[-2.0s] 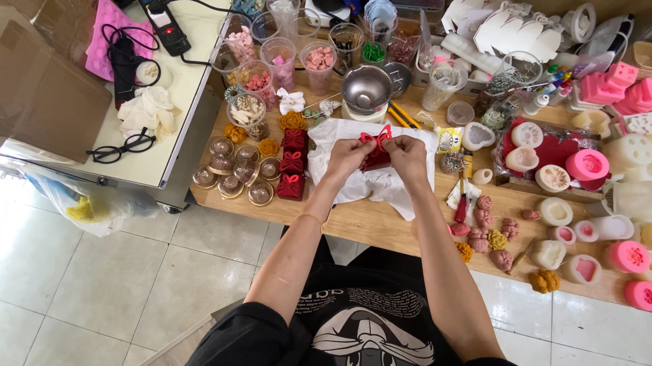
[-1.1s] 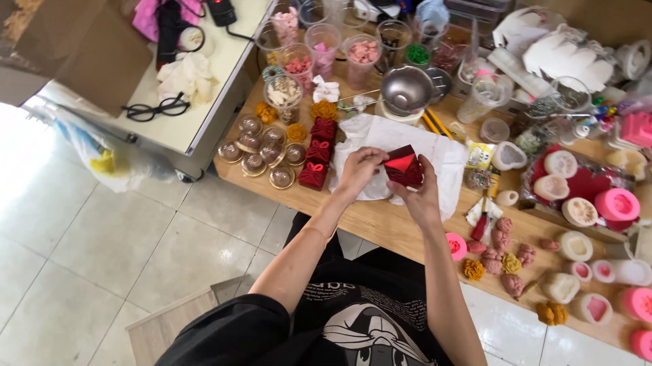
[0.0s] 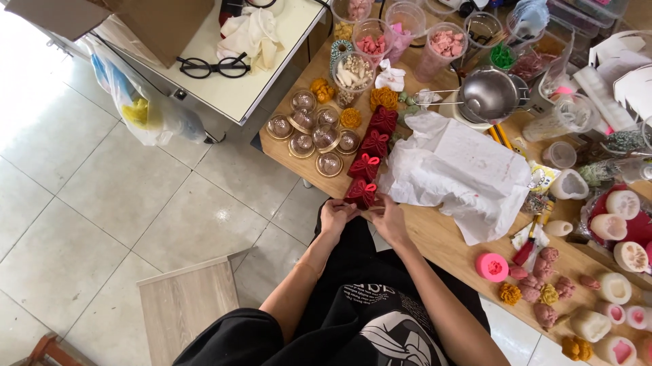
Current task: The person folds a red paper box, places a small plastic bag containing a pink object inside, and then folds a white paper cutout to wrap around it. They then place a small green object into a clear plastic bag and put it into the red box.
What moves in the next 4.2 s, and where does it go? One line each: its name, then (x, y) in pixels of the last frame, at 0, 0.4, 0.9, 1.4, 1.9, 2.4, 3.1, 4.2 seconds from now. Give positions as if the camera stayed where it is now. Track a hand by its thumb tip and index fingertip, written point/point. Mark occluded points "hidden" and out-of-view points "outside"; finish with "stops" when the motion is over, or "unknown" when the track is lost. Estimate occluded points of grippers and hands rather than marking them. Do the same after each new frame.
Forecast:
small green succulent candle: (410, 102) (410, 102) (410, 102) (410, 102) (410, 102) (407, 111) (482, 158) (488, 163)
left hand: (352, 203)/(345, 201) (349, 197)/(341, 195) (358, 173)/(358, 166) (405, 134)/(403, 136) (397, 134)/(404, 128) (416, 124)/(416, 103) (482, 172)/(493, 142) (435, 3)/outside
right hand: (371, 211)/(376, 192) (363, 216)/(370, 182) (419, 237)/(417, 224) (466, 260)/(464, 250) (465, 262)/(464, 251) (461, 259)/(458, 249) (466, 259)/(463, 249) (528, 207)/(519, 204)

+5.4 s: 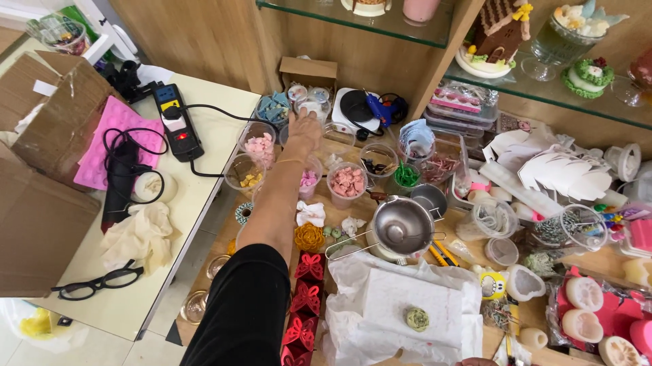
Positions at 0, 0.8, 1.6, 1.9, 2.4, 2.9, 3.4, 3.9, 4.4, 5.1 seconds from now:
clear plastic cup of wicks: (310, 118) outside outside outside outside outside outside outside stops
left hand: (314, 137)/(316, 129) outside outside outside outside outside outside outside outside outside
right hand: (453, 350)/(461, 338) outside outside outside outside outside outside outside outside outside

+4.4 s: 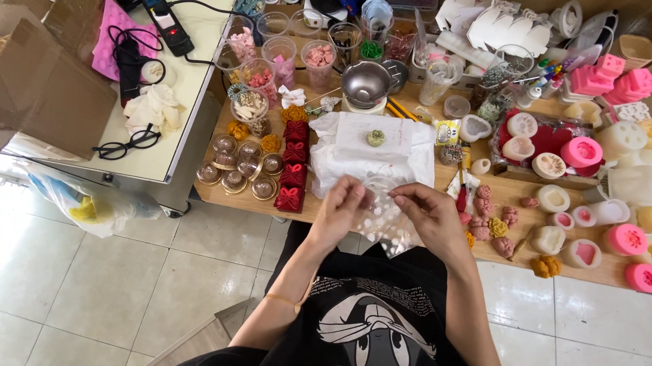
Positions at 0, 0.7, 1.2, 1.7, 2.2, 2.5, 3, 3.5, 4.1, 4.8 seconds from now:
small green succulent candle: (375, 137) (375, 137) (375, 137) (375, 137) (377, 141) (372, 136) (365, 193) (357, 203) (351, 213) (363, 206)
clear polka-dot plastic bag: (385, 217) (391, 198) (369, 209) (367, 206) (338, 208) (330, 206) (349, 215) (350, 213) (350, 212) (365, 200)
left hand: (366, 187)/(368, 192) (385, 183)/(385, 184) (380, 195)/(371, 196) (365, 199)/(363, 205) (340, 197)/(338, 202) (331, 194)/(331, 198) (344, 205)/(344, 209) (331, 204)/(346, 192) (340, 201)/(355, 182) (349, 188)/(356, 183)
right hand: (397, 201)/(391, 194) (413, 174)/(414, 170) (393, 202)/(397, 196) (390, 196)/(385, 194) (374, 151)/(386, 125) (364, 151)/(371, 129) (378, 212)/(362, 181) (379, 203)/(357, 189) (364, 206)/(356, 200) (384, 189)/(384, 184)

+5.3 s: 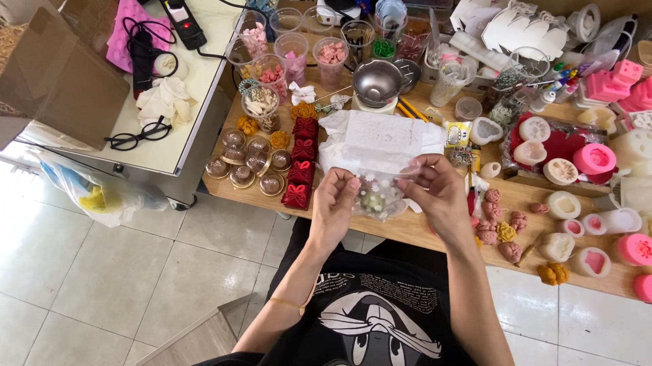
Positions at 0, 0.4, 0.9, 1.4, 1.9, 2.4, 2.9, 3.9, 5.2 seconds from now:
small green succulent candle: (374, 200) (375, 198) (377, 210) (382, 204) (378, 202) (384, 187) (373, 129) (388, 128) (388, 128)
clear polka-dot plastic bag: (378, 193) (379, 195) (379, 203) (383, 199) (378, 201) (386, 183) (373, 128) (391, 127) (391, 127)
red and white paper box cutout: (525, 32) (525, 32) (525, 32) (525, 32) (525, 32) (525, 32) (525, 32) (517, 21) (396, 97)
left hand: (358, 180)/(360, 185) (368, 184)/(359, 162) (365, 180)/(362, 167) (373, 192)/(380, 177) (367, 194)/(369, 187) (382, 188)/(375, 168) (379, 139)/(364, 110) (392, 160)/(364, 112) (358, 138)/(358, 134)
right hand: (402, 183)/(411, 163) (399, 187)/(397, 174) (406, 179)/(406, 171) (411, 182)/(399, 179) (387, 200)/(390, 192) (404, 170)/(397, 170) (390, 126)/(390, 123) (468, 62)/(473, 55) (365, 145)/(369, 130)

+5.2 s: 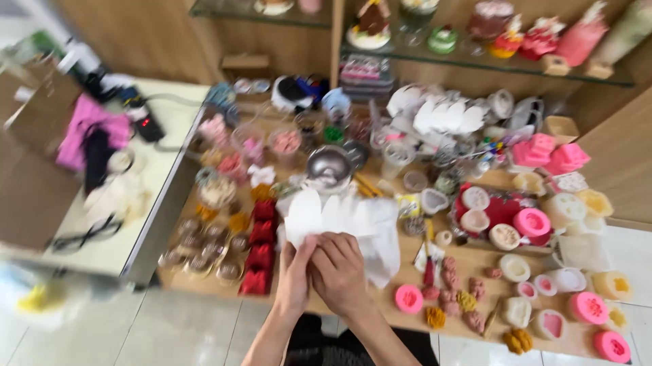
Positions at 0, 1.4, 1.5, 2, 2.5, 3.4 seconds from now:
red and white paper box cutout: (326, 217) (303, 327) (317, 322) (340, 332) (341, 318) (363, 346)
left hand: (307, 238)/(311, 228) (287, 265)/(294, 256) (299, 272)/(305, 264) (332, 301)/(333, 284) (326, 284)/(323, 277) (351, 314)/(358, 304)
right hand: (307, 255)/(308, 242) outside (355, 349)/(351, 325) (362, 308)/(363, 297) (364, 328)/(357, 323) (376, 302)/(396, 290)

